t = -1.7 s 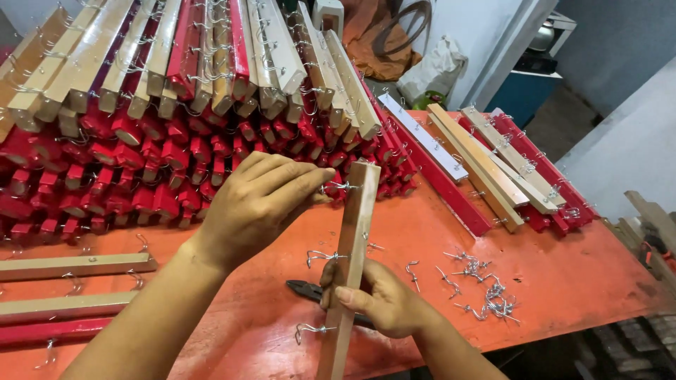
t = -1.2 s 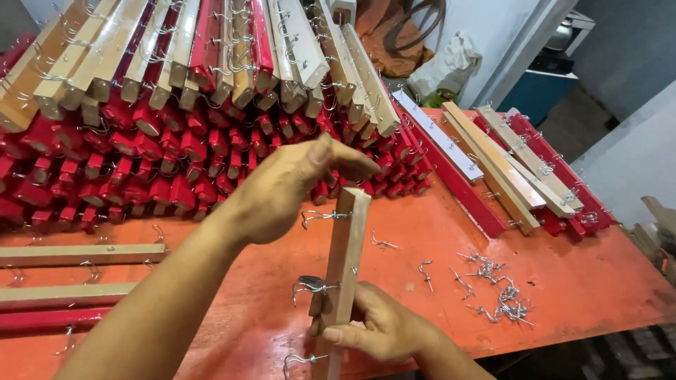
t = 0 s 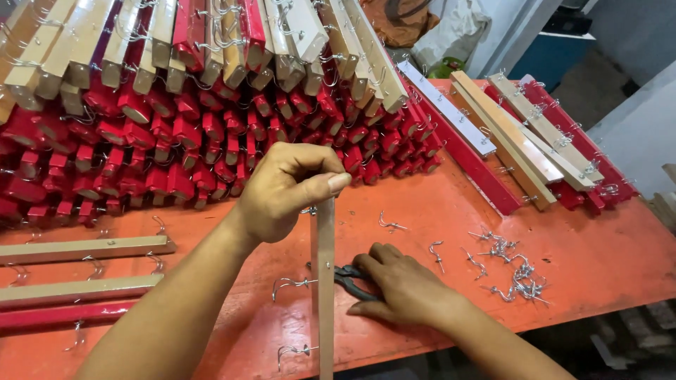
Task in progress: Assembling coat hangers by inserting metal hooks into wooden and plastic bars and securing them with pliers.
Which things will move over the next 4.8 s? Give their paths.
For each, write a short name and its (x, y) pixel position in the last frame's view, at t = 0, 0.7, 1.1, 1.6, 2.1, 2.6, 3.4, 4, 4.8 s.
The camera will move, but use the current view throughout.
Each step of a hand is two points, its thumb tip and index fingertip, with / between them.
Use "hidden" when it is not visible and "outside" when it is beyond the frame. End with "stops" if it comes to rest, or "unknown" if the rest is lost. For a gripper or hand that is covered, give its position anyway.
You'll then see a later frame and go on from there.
wooden hook bar with white backing: (324, 296) (319, 296) (317, 291) (311, 287) (307, 283) (332, 287) (321, 291) (309, 297) (324, 293)
pliers with dark green handles: (352, 278) (399, 234) (379, 229) (370, 216) (330, 250) (351, 266) (341, 261) (360, 263) (376, 277)
left hand: (343, 179)/(333, 198) (330, 184)/(332, 194) (327, 185)/(331, 196) (321, 179)/(324, 192) (313, 172)/(314, 190) (287, 145)/(328, 148) (306, 224)/(320, 241) (315, 249)/(319, 239) (335, 251)/(334, 245)
right hand: (351, 312)/(357, 271) (410, 248)/(414, 268) (399, 239)/(403, 259) (387, 226)/(409, 243) (353, 235)/(355, 295) (336, 296)/(332, 271) (322, 314)/(326, 285) (372, 279)/(375, 296) (393, 292)/(387, 305)

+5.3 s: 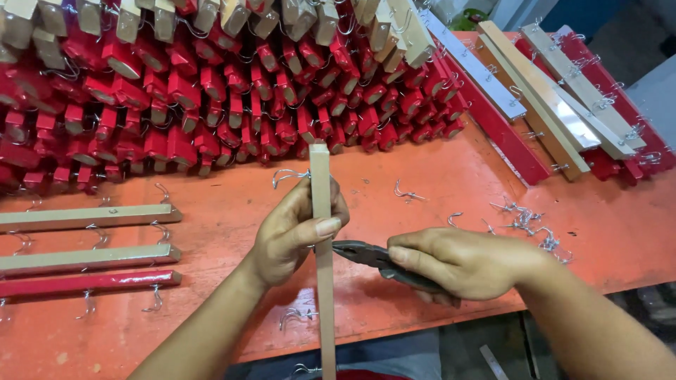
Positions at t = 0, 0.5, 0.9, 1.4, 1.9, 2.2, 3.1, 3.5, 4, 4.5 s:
wooden hook bar with white backing: (324, 269) (312, 270) (329, 221) (335, 193) (336, 184) (331, 182) (361, 166) (364, 159) (348, 159) (334, 162)
pliers with dark green handles: (388, 263) (349, 274) (363, 236) (365, 207) (369, 207) (367, 209) (423, 214) (421, 208) (389, 244) (383, 214)
left hand: (334, 220)/(335, 200) (292, 148)/(310, 189) (218, 66)/(311, 79) (286, 169)/(337, 173) (299, 201)/(339, 180) (324, 200)/(327, 185) (392, 203)/(358, 169) (395, 201)/(359, 165) (377, 184)/(348, 161) (307, 83)/(322, 94)
right hand: (399, 249)/(401, 282) (355, 281)/(331, 290) (338, 293)/(335, 261) (338, 257)/(333, 228) (341, 256)/(337, 230) (336, 260)/(336, 238) (441, 229)/(416, 228) (438, 222)/(420, 225) (399, 222)/(400, 274) (369, 246)/(370, 215)

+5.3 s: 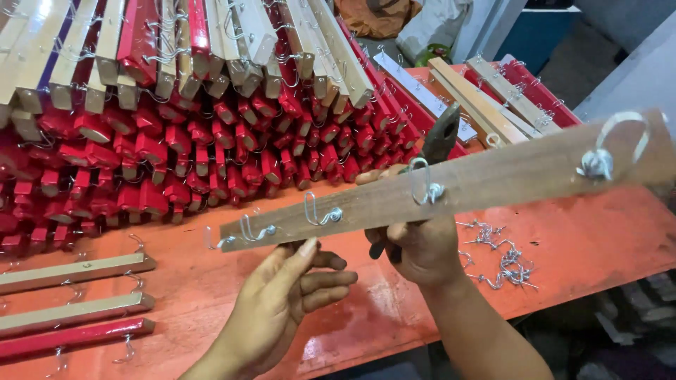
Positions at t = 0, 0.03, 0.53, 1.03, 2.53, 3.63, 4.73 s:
wooden hook bar with white backing: (391, 201) (390, 197) (325, 179) (238, 188) (187, 169) (223, 194) (253, 284)
pliers with dark green handles: (431, 158) (433, 152) (360, 183) (289, 176) (297, 169) (298, 220) (280, 290)
left hand: (309, 247)/(322, 255) (314, 253)/(326, 262) (310, 232)/(267, 135) (263, 232)/(242, 155) (235, 198)/(207, 148) (249, 173)/(250, 152) (137, 185)/(169, 201)
right hand: (386, 228)/(381, 183) (385, 219)/(380, 180) (311, 215)/(325, 195) (256, 250)/(262, 199) (314, 187)/(342, 183) (277, 269)/(283, 230) (257, 347)/(254, 298)

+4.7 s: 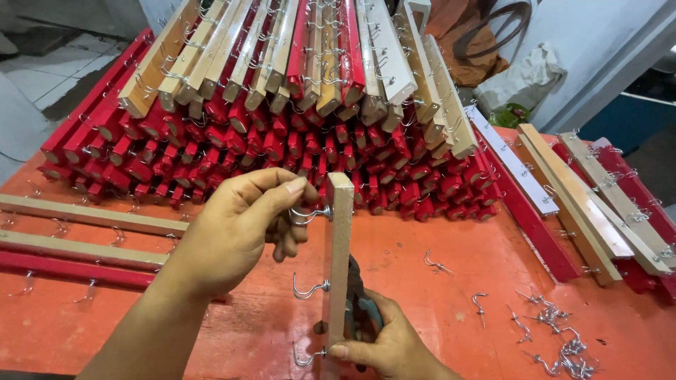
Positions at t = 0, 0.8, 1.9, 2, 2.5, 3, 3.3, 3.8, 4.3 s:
wooden hook bar with white backing: (336, 290) (318, 298) (313, 304) (312, 304) (310, 308) (313, 280) (332, 262) (338, 254) (331, 246)
pliers with dark green handles: (358, 304) (339, 309) (380, 243) (379, 239) (348, 282) (344, 307) (369, 291) (377, 274) (384, 277)
left hand: (300, 185)/(315, 204) (336, 232)/(338, 197) (341, 252)/(331, 225) (339, 248)/(333, 221) (336, 244)/(323, 217) (317, 176)/(305, 151) (318, 162)/(311, 147) (338, 216)/(345, 227) (335, 196)/(343, 208)
right hand: (333, 348)/(330, 303) (316, 351)/(313, 312) (395, 255)/(391, 261) (391, 251)/(398, 263) (357, 259)/(352, 317) (330, 346)/(335, 331) (335, 339)/(359, 326) (373, 284)/(353, 279) (377, 291)/(386, 265)

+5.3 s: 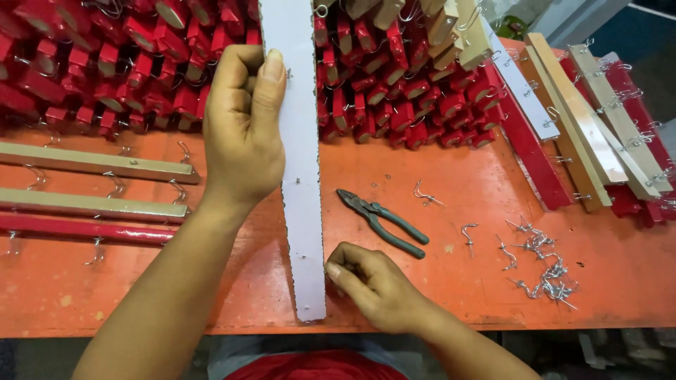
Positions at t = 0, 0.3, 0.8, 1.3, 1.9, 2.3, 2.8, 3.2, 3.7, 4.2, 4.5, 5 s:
wooden hook bar with white backing: (299, 169) (287, 158) (296, 151) (298, 159) (295, 159) (300, 149) (309, 135) (298, 145) (312, 141) (291, 149) (304, 143) (303, 136)
left hand: (274, 64)/(281, 79) (247, 54)/(259, 63) (269, 63)/(276, 72) (273, 66)/(283, 71) (265, 57)/(278, 74) (272, 55)/(283, 66) (280, 40)/(288, 51) (266, 30)/(279, 51) (284, 48)/(286, 51) (242, 24)/(262, 45) (259, 34)/(266, 44) (264, 37)/(273, 47)
right hand: (331, 267)/(339, 283) (333, 274)/(332, 273) (330, 264)/(338, 280) (329, 276)/(340, 292) (333, 291)/(332, 292) (335, 274)/(334, 272) (340, 245)/(356, 265) (345, 269)/(341, 267) (334, 250)/(345, 265) (346, 287)/(347, 277) (338, 238)/(348, 258) (343, 248)/(346, 259)

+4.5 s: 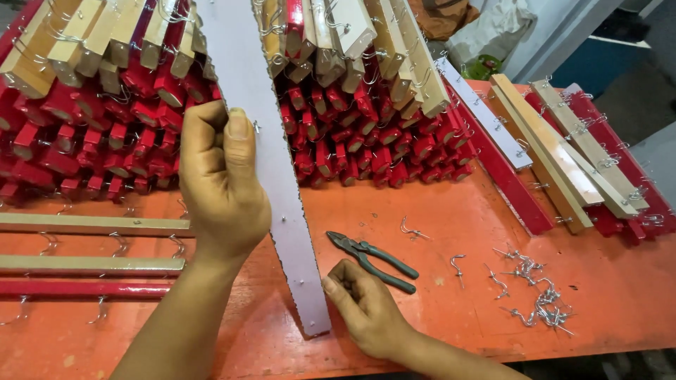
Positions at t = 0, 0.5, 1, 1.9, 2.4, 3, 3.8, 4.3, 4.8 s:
wooden hook bar with white backing: (279, 201) (279, 194) (277, 199) (337, 237) (341, 240) (350, 243) (355, 241) (353, 246) (352, 240)
left hand: (235, 122)/(243, 125) (241, 121)/(250, 125) (237, 120)/(248, 123) (342, 191)/(345, 198) (349, 202)/(352, 205) (359, 204)/(359, 209) (368, 204)/(365, 211) (367, 202)/(367, 219) (363, 199)/(363, 205)
right hand: (325, 280)/(336, 299) (330, 290)/(335, 300) (332, 290)/(334, 298) (388, 172)/(393, 162) (417, 168)/(395, 192) (404, 185)/(404, 182) (409, 175)/(403, 198) (410, 185)/(413, 180) (417, 170)/(401, 196)

